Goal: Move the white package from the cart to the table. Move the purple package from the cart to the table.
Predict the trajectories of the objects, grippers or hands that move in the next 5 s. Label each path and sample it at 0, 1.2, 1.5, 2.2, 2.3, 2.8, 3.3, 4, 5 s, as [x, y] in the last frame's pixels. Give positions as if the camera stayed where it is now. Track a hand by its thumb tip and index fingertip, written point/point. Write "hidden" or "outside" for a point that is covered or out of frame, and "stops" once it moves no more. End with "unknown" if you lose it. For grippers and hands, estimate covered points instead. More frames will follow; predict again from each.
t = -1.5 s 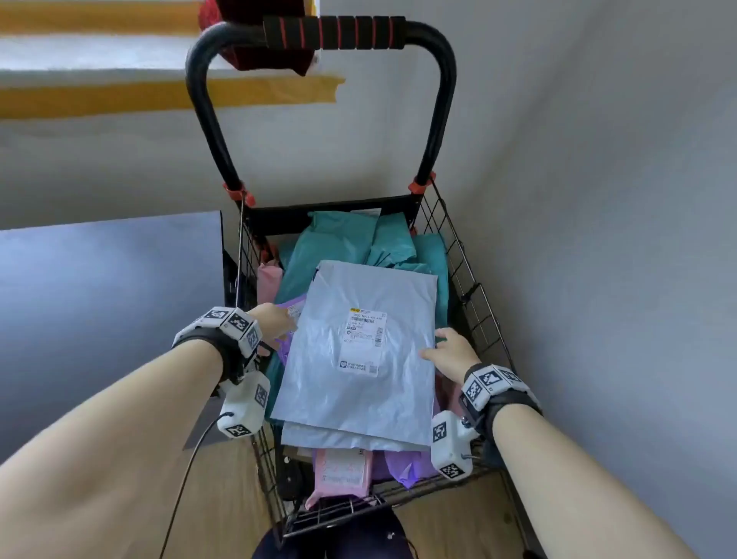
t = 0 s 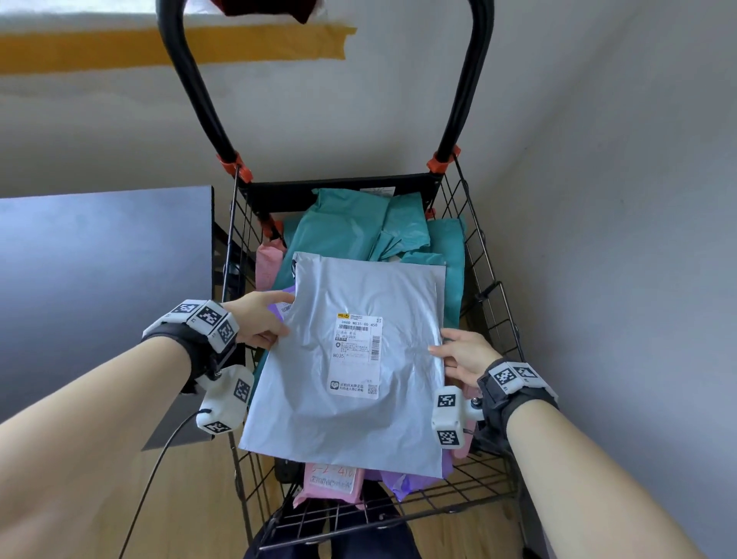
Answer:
white package with shipping label: [355, 360] outside outside outside outside outside outside stops
left hand: [286, 334]/[300, 301] outside outside outside outside outside outside outside [260, 354]/[280, 341]
right hand: [429, 354]/[430, 336] outside outside outside outside outside outside outside/[21, 459] [373, 434]/[376, 416]

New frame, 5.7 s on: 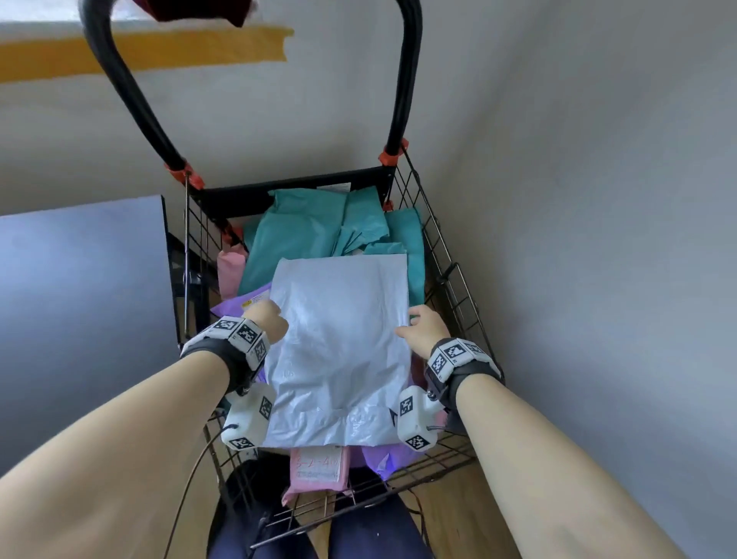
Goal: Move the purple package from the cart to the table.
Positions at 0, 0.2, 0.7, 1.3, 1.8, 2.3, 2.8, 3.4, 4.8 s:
plain white package: [340, 348] [340, 351] [339, 352] [331, 319] [142, 336] outside outside outside outside
left hand: [275, 324]/[274, 318] [268, 327]/[267, 324] [271, 323]/[278, 318] [245, 305]/[250, 272] outside outside outside outside outside
right hand: [394, 331]/[404, 316] [395, 336]/[404, 319] [401, 341]/[399, 317] [409, 312]/[407, 295] [224, 314]/[216, 315] outside outside outside outside

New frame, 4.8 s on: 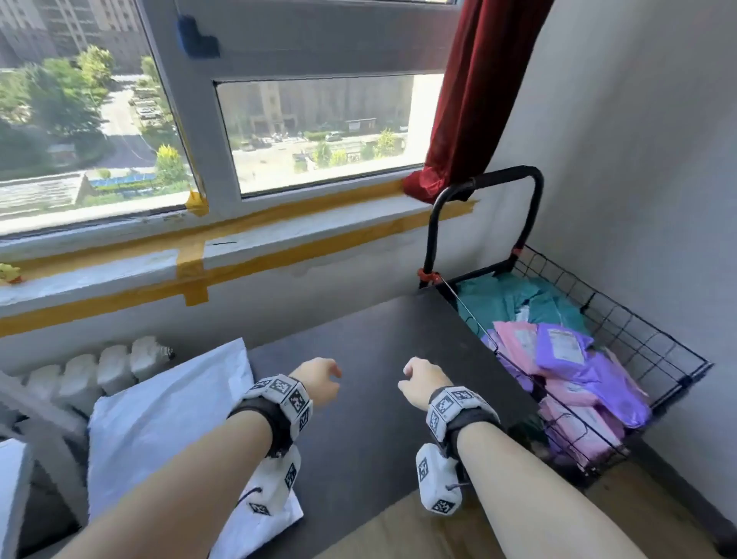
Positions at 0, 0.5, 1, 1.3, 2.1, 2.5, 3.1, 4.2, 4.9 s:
purple package with label: [562, 348] [562, 348] [562, 348] [562, 348] [563, 347] [570, 333] [567, 308] [280, 430] [147, 419]
left hand: [334, 382]/[339, 372] [513, 359]/[513, 358] [557, 333]/[559, 334] [553, 317]/[551, 314] [541, 350]/[546, 346] [545, 335]/[541, 330] [527, 319]/[524, 310] outside/[183, 552] [88, 488]/[94, 475]
right hand: [404, 380]/[404, 371] [588, 390]/[580, 383] [640, 364]/[633, 363] [618, 345]/[617, 344] [576, 358]/[575, 356] [582, 345]/[581, 340] [585, 322]/[578, 314] [309, 438]/[304, 420] [177, 420]/[179, 408]

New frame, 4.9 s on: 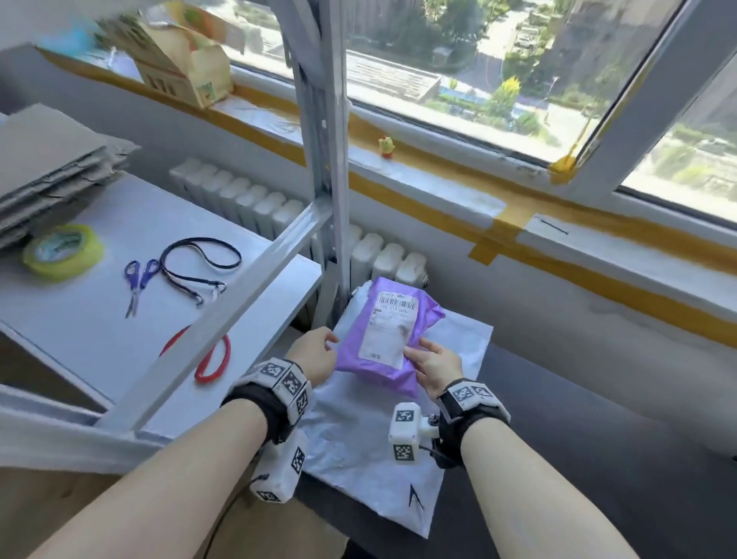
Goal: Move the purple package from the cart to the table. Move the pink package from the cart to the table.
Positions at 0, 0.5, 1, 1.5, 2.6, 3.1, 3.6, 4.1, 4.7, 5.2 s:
left hand: [331, 349]/[337, 339] [393, 352]/[389, 306] [387, 356]/[395, 324] [384, 369]/[386, 323] [368, 378]/[349, 329] [367, 359]/[351, 317] [376, 360]/[382, 336] outside outside outside
right hand: [402, 353]/[407, 342] [400, 333]/[399, 338] [434, 326]/[430, 328] [393, 355]/[407, 316] [378, 369]/[405, 341] [376, 351]/[397, 325] [430, 381]/[449, 362] outside outside outside

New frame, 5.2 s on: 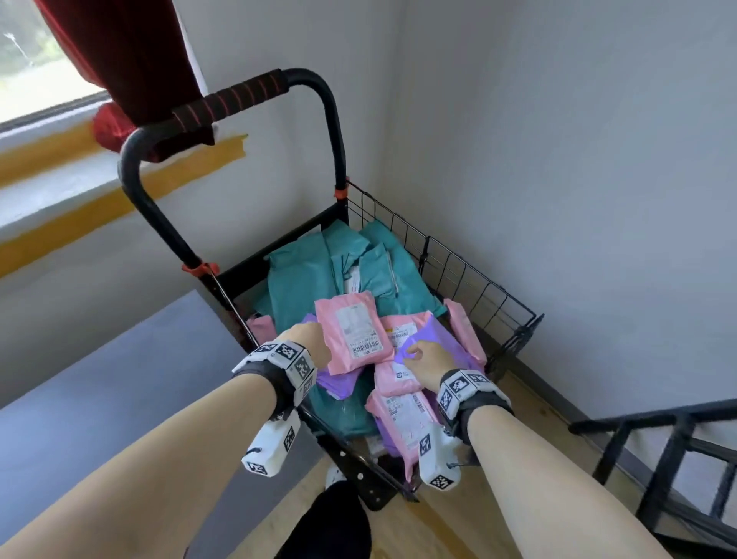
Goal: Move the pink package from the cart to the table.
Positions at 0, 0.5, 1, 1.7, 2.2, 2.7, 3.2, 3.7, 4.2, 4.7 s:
pink package with barcode label: [354, 331] [353, 328] [350, 333] [356, 327] [160, 503] outside outside outside outside outside
left hand: [317, 345]/[314, 339] [316, 312]/[316, 310] [312, 314]/[312, 313] [303, 339]/[292, 328] outside/[71, 556] outside outside outside outside outside
right hand: [410, 359]/[410, 359] [368, 328]/[380, 323] [364, 333]/[374, 331] [382, 332]/[398, 331] [210, 484]/[211, 452] outside outside outside outside outside

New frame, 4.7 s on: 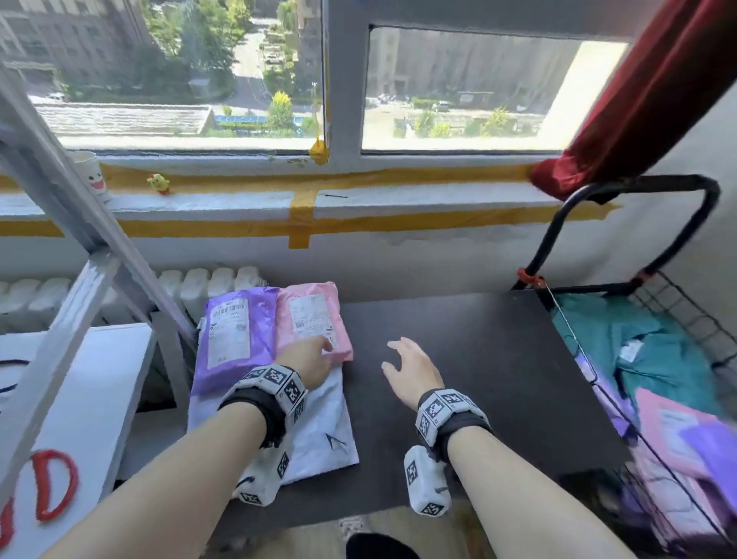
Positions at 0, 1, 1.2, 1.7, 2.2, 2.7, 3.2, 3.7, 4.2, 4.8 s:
plain purple package: [714, 447] [714, 447] [714, 447] [714, 447] [724, 470] [725, 465] [735, 419] outside [734, 384] [676, 397]
pink package with yellow-marked label: [674, 429] [674, 429] [674, 429] [674, 429] [674, 429] [665, 429] [655, 436] [665, 430] [674, 382] [622, 417]
left hand: [328, 351]/[329, 346] [712, 429]/[699, 421] [723, 412]/[712, 414] [689, 390]/[681, 395] [663, 426]/[650, 424] [644, 429]/[648, 436] [645, 419]/[633, 426] [663, 421]/[655, 417] [675, 379]/[673, 380] [611, 422]/[613, 432]
right hand: [386, 361]/[387, 341] outside outside outside outside/[735, 449] outside outside outside outside [707, 387]/[686, 385]

